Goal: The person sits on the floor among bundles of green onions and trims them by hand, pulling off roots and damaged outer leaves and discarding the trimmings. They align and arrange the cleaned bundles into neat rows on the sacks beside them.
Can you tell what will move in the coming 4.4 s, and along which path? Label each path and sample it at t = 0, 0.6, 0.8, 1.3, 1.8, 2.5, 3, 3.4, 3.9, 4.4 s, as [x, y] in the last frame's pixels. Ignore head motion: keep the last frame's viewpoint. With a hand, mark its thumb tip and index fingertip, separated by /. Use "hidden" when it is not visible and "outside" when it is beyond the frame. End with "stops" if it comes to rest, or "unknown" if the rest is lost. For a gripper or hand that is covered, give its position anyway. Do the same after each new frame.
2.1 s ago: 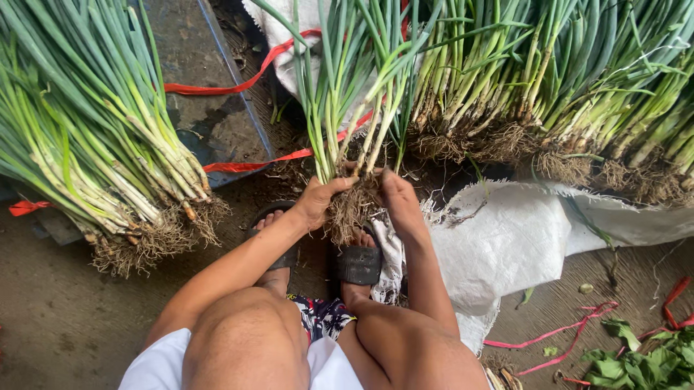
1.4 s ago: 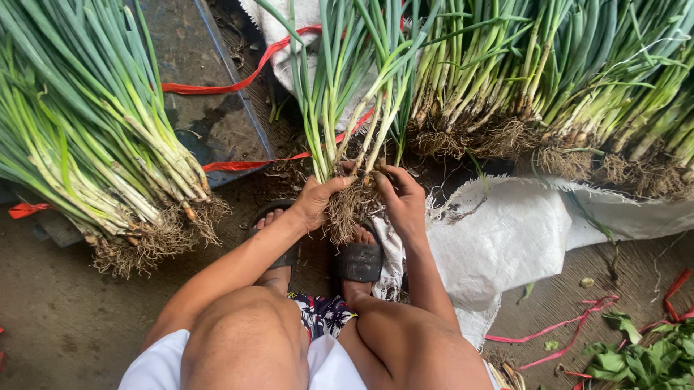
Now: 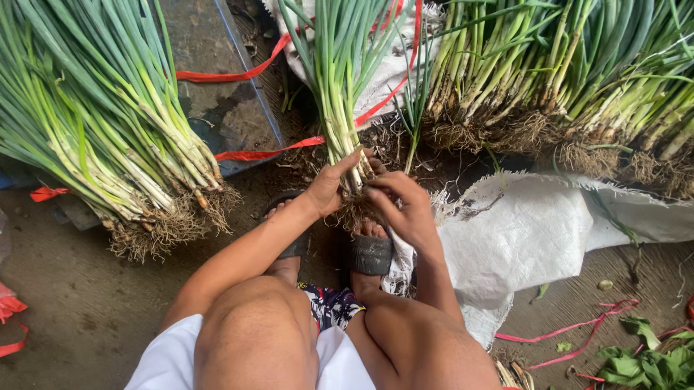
left hand: [356, 153]/[372, 151] [360, 155]/[366, 147] [356, 157]/[364, 150] [358, 152]/[365, 145] [364, 152]/[371, 146] [358, 155]/[359, 149] [357, 153]/[355, 142] [356, 156]/[358, 150] [367, 158]/[363, 140] [365, 157]/[364, 144]
right hand: [368, 195]/[369, 180] [367, 166]/[367, 164] [371, 166]/[367, 166] [366, 167]/[367, 165] [399, 203]/[393, 211] [370, 173]/[370, 161] [368, 199]/[370, 199] [375, 183]/[370, 169] [371, 185]/[371, 174] [366, 187]/[371, 181]

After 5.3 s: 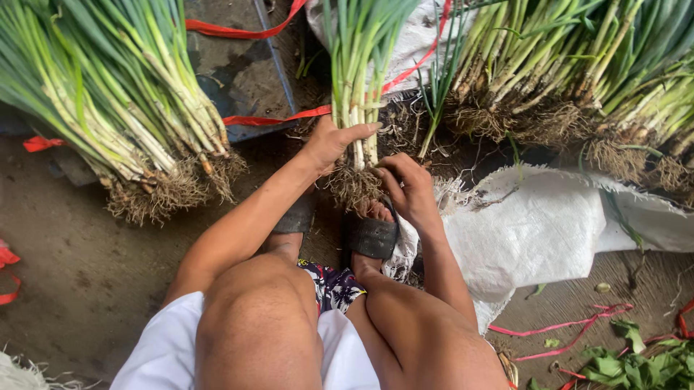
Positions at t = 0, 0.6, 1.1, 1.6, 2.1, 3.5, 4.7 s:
bunch of green onions: [357, 71] [352, 63] [352, 42] [401, 33] outside [219, 25] [219, 25]
bunch of green onions: hidden hidden hidden hidden hidden [497, 22] [480, 25]
left hand: [372, 129]/[373, 113] [369, 116]/[376, 111] [377, 98]/[381, 96] [431, 133]/[431, 118] [403, 151]/[397, 112] [272, 125]/[260, 89] [431, 39]/[428, 36]
right hand: [378, 171]/[378, 165] [400, 192]/[404, 173] [420, 213]/[418, 226] [424, 162]/[454, 123] [396, 53]/[415, 24] [477, 126]/[475, 128] [469, 93]/[494, 93]

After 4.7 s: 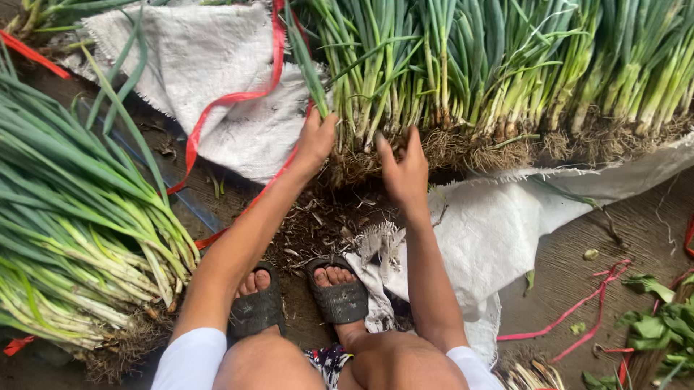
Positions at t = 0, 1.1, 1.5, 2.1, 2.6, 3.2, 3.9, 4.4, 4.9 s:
bunch of green onions: [371, 81] [336, 110] [306, 124] [291, 120] [294, 143] [255, 170] [247, 169] [251, 163] [302, 159]
left hand: [335, 109]/[334, 106] [294, 176]/[271, 160] [339, 197]/[341, 181] [301, 193]/[317, 178] [334, 217]/[341, 205] [307, 240]/[309, 197] [283, 214]/[282, 174] [279, 211]/[285, 175] [335, 224]/[348, 225]
right hand: [379, 141]/[406, 128] [382, 176]/[381, 171] [331, 232]/[331, 207] [362, 158]/[369, 147] [344, 205]/[337, 197] [346, 124]/[347, 106] [338, 178]/[350, 170] [390, 181]/[389, 167] [344, 232]/[341, 211]

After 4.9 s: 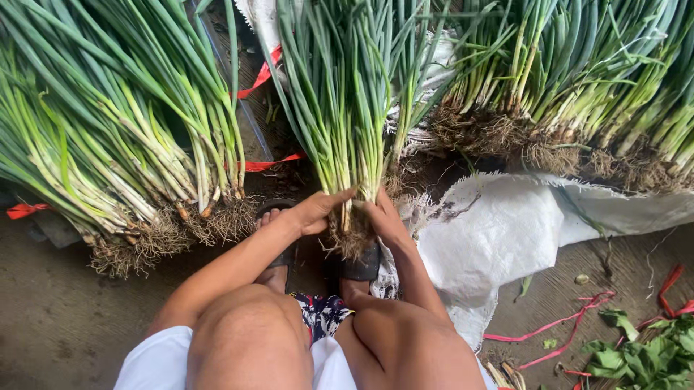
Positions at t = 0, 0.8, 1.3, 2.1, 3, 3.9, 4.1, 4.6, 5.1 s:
bunch of green onions: [347, 114] [363, 99] outside [5, 140] [50, 166] stops
small bunch of green onions: [359, 76] [359, 76] [359, 76] [359, 76] [356, 92] [368, 102] [371, 94] [370, 99] [356, 110]
single green onion leaf: hidden hidden hidden hidden hidden hidden hidden [378, 108] [365, 136]
left hand: [353, 190]/[362, 196] [384, 209]/[386, 195] [216, 139]/[197, 115] [176, 184]/[106, 183] [275, 182]/[277, 166] [354, 188]/[358, 170] [354, 189]/[352, 162] [348, 179]/[348, 158] [348, 165]/[363, 180]
right hand: [359, 201]/[359, 181] [378, 162]/[373, 147] [208, 137]/[203, 96] [177, 166]/[190, 122] [359, 160]/[372, 160] [367, 162]/[370, 147] [361, 155]/[363, 147] [366, 159]/[364, 155] [342, 228]/[335, 217]

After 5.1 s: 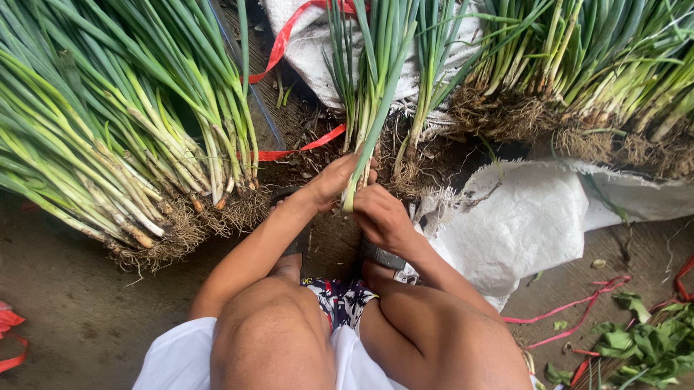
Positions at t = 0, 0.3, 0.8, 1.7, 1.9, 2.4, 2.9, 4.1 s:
small bunch of green onions: [372, 92] [377, 93] [345, 47] [352, 69] [360, 78] [366, 82] [357, 79] [368, 86]
single green onion leaf: [380, 119] [340, 114] [333, 123] hidden hidden hidden hidden hidden
left hand: [361, 148]/[376, 163] [371, 139]/[381, 159] [335, 71]/[346, 85] [354, 131]/[350, 125] [371, 138]/[362, 124] [376, 146]/[365, 131] [364, 134]/[359, 125] [367, 138]/[368, 135]
right hand: [355, 214]/[349, 204] [363, 242]/[356, 231] [388, 247]/[381, 237] [368, 151]/[377, 127] [371, 165]/[374, 146] [370, 167]/[373, 164] [364, 216]/[364, 210] [374, 166]/[372, 171]

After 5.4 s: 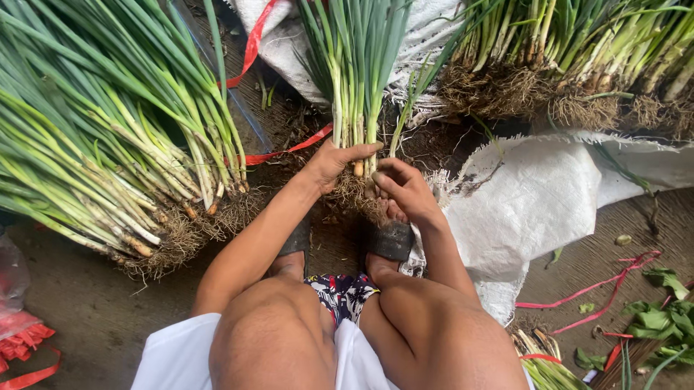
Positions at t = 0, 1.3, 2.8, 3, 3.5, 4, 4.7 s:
left hand: [372, 150]/[375, 139] [374, 145]/[374, 132] [374, 147]/[363, 128] [371, 144]/[358, 122] [365, 132]/[369, 129] [368, 151]/[370, 139] [380, 159]/[379, 147]
right hand: [377, 177]/[374, 173] [373, 231]/[374, 230] [369, 193]/[374, 184] [363, 197]/[369, 191] [388, 206]/[383, 192] [392, 182]/[396, 174] [377, 185]/[385, 170]

